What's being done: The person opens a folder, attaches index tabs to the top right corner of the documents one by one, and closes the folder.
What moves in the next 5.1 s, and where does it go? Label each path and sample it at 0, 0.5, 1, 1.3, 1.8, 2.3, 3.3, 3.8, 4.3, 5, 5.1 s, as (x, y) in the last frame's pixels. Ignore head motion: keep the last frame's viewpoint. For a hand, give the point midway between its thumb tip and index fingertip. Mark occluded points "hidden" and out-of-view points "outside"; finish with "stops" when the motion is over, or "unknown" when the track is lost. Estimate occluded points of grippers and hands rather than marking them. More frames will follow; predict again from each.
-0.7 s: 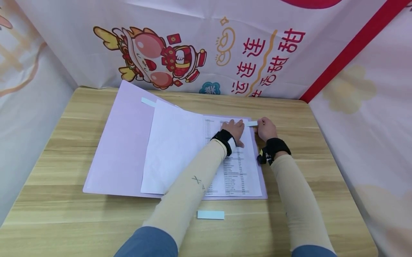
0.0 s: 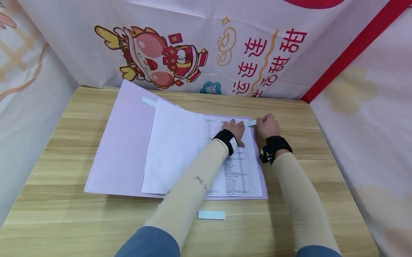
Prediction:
right hand: (257, 121) (252, 121) (248, 124) (247, 125) (251, 125) (246, 127) (248, 126) stops

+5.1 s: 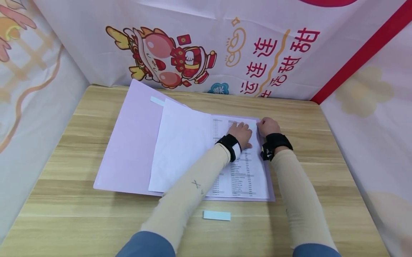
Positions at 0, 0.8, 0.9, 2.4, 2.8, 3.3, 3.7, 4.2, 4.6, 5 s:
printed paper sheet: (239, 158) (239, 158) (239, 158) (239, 158) (239, 158) (239, 158) (238, 155) (239, 155) (238, 154) (238, 150)
left hand: (247, 140) (252, 149) (253, 151) (242, 174) (244, 178) unknown
right hand: (256, 125) (256, 125) (257, 125) (264, 163) (261, 170) (259, 169) (257, 168) (256, 166) (259, 163) (261, 156)

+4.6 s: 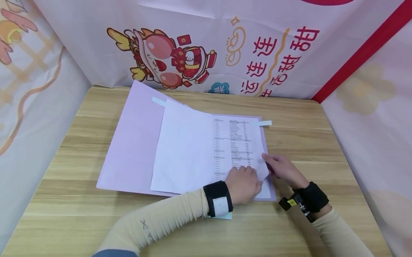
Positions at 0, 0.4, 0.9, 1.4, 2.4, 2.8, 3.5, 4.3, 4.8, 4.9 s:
light purple folder: (190, 150) (190, 150) (190, 150) (190, 150) (195, 154) stops
printed paper sheet: (239, 153) (238, 149) (224, 149) (195, 144) (188, 153) stops
light blue index tab: (265, 123) (265, 123) (246, 96) (188, 91) (162, 117) stops
left hand: (252, 179) (246, 162) (207, 156) (168, 169) (155, 188) (156, 189) (155, 189) (154, 189) (153, 183) (152, 181)
right hand: (259, 162) (262, 155) (246, 150) (218, 140) (196, 139) (195, 140) (184, 149) (184, 150) stops

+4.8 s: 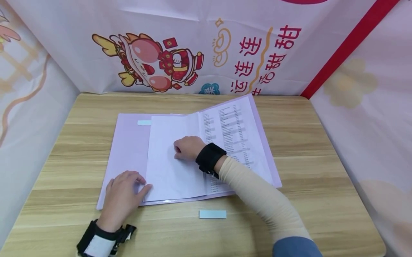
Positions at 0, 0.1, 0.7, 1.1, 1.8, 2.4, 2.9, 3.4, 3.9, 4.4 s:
light blue index tab pad: (213, 214) (213, 214) (213, 214) (213, 214) (213, 214) (213, 214) (215, 215) (220, 206) (222, 188) (214, 190)
left hand: (145, 186) (144, 184) (143, 177) (151, 178) (182, 194) (175, 191) (174, 190) (173, 188) (190, 181) (204, 186)
right hand: (175, 155) (175, 155) (176, 154) (184, 156) (216, 190) (219, 217) (221, 218) (228, 210) (231, 189) (220, 188)

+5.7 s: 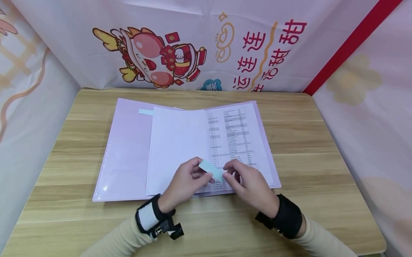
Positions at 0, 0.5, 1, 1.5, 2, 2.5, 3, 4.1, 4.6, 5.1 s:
light blue index tab pad: (212, 170) (212, 170) (217, 175) (218, 175) (217, 174) (217, 174) (217, 175) (214, 177) stops
left hand: (209, 172) (209, 172) (205, 166) (204, 171) (203, 171) (204, 171) (204, 170) (210, 173) (215, 181) (212, 181)
right hand: (221, 172) (219, 178) (224, 180) (221, 177) (221, 175) (221, 176) (223, 177) (218, 175) (216, 175) (221, 176)

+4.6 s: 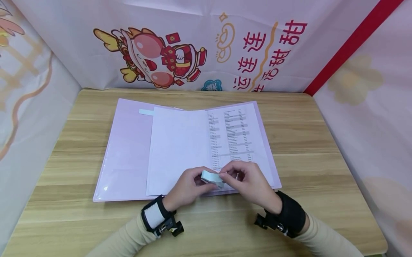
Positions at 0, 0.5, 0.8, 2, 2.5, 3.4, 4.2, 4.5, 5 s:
light blue index tab pad: (212, 178) (212, 179) (211, 180) (213, 180) (212, 186) (216, 205) (214, 213) stops
light blue index tab: (212, 176) (214, 177) (215, 177) (220, 177) (228, 171) (232, 166) (232, 165) (232, 165) (236, 161)
left hand: (215, 181) (212, 181) (212, 182) (211, 183) (214, 188) (216, 208) (211, 215) (210, 217) (213, 208)
right hand: (217, 176) (222, 176) (222, 176) (229, 176) (237, 169) (239, 165) (238, 164) (238, 164) (243, 160)

